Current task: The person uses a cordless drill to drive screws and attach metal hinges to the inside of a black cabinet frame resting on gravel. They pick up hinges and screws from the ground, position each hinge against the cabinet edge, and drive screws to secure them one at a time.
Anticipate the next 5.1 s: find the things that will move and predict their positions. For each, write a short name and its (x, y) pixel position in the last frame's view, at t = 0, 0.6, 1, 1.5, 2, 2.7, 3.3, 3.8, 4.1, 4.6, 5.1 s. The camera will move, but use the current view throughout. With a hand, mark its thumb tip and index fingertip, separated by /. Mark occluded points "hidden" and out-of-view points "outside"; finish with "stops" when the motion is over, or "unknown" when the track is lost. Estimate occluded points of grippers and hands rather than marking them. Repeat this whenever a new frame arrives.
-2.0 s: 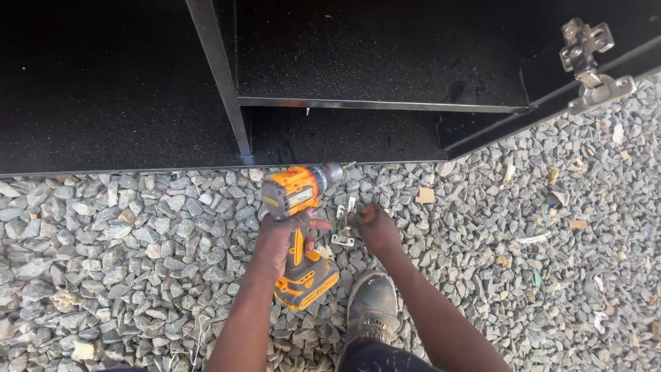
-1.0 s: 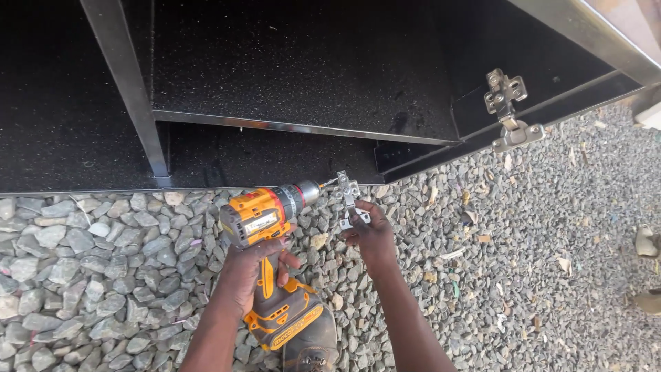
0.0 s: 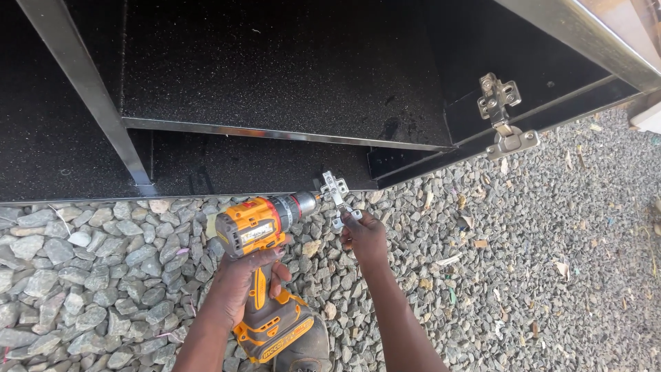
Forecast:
orange cordless drill: (259, 261) (256, 264) (258, 263) (259, 264) (257, 261) (253, 261) (252, 261) (249, 260) (246, 258) stops
silver metal cabinet hinge: (339, 200) (337, 204) (340, 201) (382, 174) (361, 181) (394, 168) (381, 169) (374, 170) (367, 173) (365, 172) (371, 169)
small silver screw: hidden hidden hidden (331, 188) (328, 186) (324, 185) (322, 186) (320, 186) (315, 183) stops
left hand: (277, 253)/(287, 238) (273, 254)/(285, 240) (271, 251)/(288, 241) (273, 251)/(290, 240) (271, 249)/(288, 238) (267, 251)/(284, 239) (266, 249)/(284, 239) (262, 249)/(282, 237) stops
right hand: (346, 214)/(345, 225) (344, 221)/(344, 231) (348, 217)/(344, 221) (391, 198)/(392, 197) (373, 201)/(376, 208) (403, 178)/(401, 185) (390, 183)/(387, 194) (384, 187)/(384, 193) (375, 197)/(377, 200) (376, 193)/(381, 203) (383, 191)/(384, 193)

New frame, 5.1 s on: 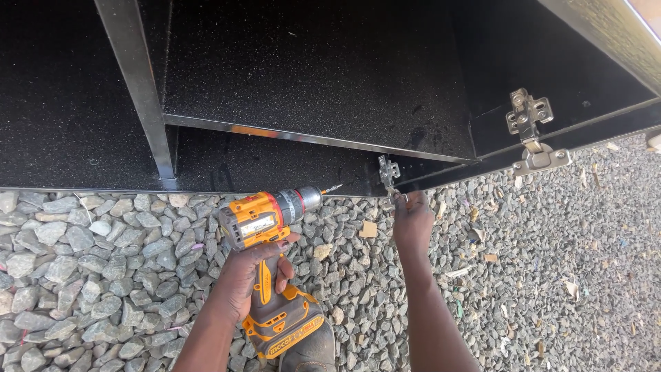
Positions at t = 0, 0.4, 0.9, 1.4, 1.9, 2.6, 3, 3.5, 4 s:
orange cordless drill: (263, 255) (265, 255) (265, 257) (269, 256) (319, 242) (348, 205) stops
silver metal cabinet hinge: (389, 177) (410, 177) (412, 175) (414, 175) stops
small silver screw: (337, 187) (337, 188) (337, 188) (340, 188) (398, 185) hidden hidden hidden hidden
left hand: (279, 246)/(296, 235) (280, 244)/(296, 237) (281, 244)/(296, 237) (284, 247)/(299, 236) (339, 234)/(348, 227) (376, 198)/(364, 196) (375, 196)/(363, 193) (371, 194)/(361, 193) (371, 199)/(367, 201)
right hand: (400, 199)/(401, 201) (415, 190)/(413, 203) (419, 188)/(420, 205) (420, 188)/(420, 203) (418, 185)/(418, 197) stops

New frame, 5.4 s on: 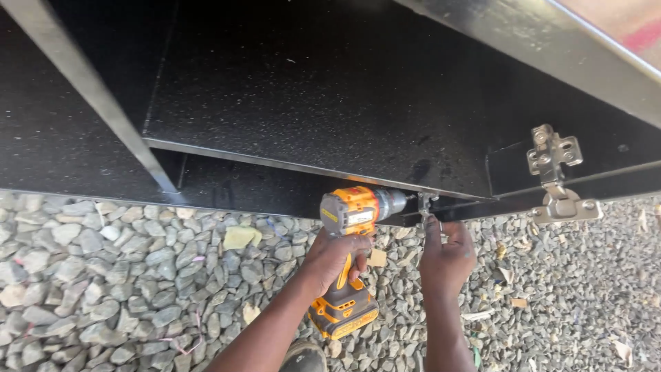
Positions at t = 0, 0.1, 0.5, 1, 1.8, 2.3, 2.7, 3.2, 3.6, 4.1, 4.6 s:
orange cordless drill: (347, 245) (320, 255) (231, 255) (174, 259) (205, 258) (219, 267) (223, 266) (230, 264) (267, 262) (370, 218) (408, 207)
small silver screw: hidden hidden hidden (249, 146) (290, 171) (321, 190) (325, 193) (337, 203) (394, 206) (483, 169) hidden
left hand: (377, 240)/(359, 230) (348, 244)/(334, 238) (246, 244)/(258, 227) (189, 245)/(200, 224) (217, 246)/(239, 225) (234, 262)/(267, 246) (241, 262)/(271, 248) (252, 266)/(273, 248) (289, 267)/(313, 247) (406, 220)/(412, 192) (440, 209)/(447, 198)
right hand: (433, 224)/(435, 228) (431, 223)/(431, 225) (307, 201)/(305, 192) (254, 152)/(260, 151) (289, 177)/(283, 170) (326, 196)/(324, 183) (335, 193)/(333, 186) (346, 199)/(342, 194) (470, 214)/(462, 213) (558, 206)/(563, 222) (560, 210)/(561, 227)

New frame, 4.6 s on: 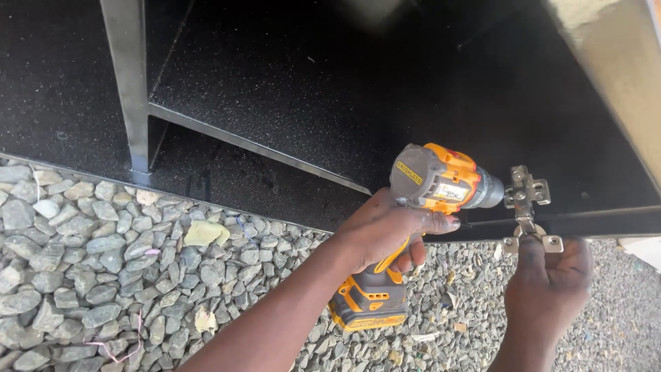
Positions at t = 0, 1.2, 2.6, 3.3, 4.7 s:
left hand: (453, 223)/(446, 214) (445, 219)/(444, 210) (451, 209)/(441, 229) (449, 212)/(439, 227) (460, 217)/(456, 227)
right hand: (535, 241)/(536, 256) (530, 242)/(532, 252) (525, 240)/(529, 245) (526, 240)/(527, 241) (528, 245)/(538, 257)

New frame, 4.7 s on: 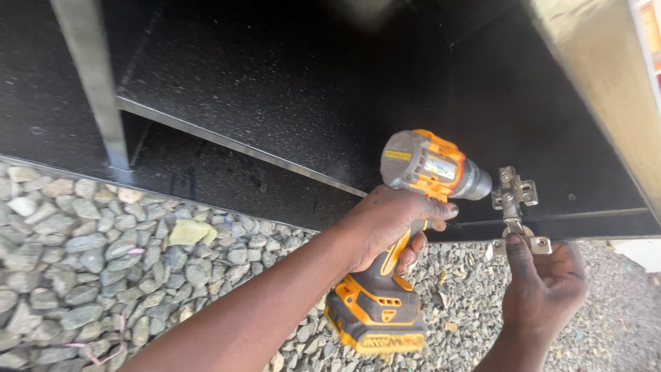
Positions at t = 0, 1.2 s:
orange cordless drill: (407, 219) outside
left hand: (447, 213)/(444, 224) outside

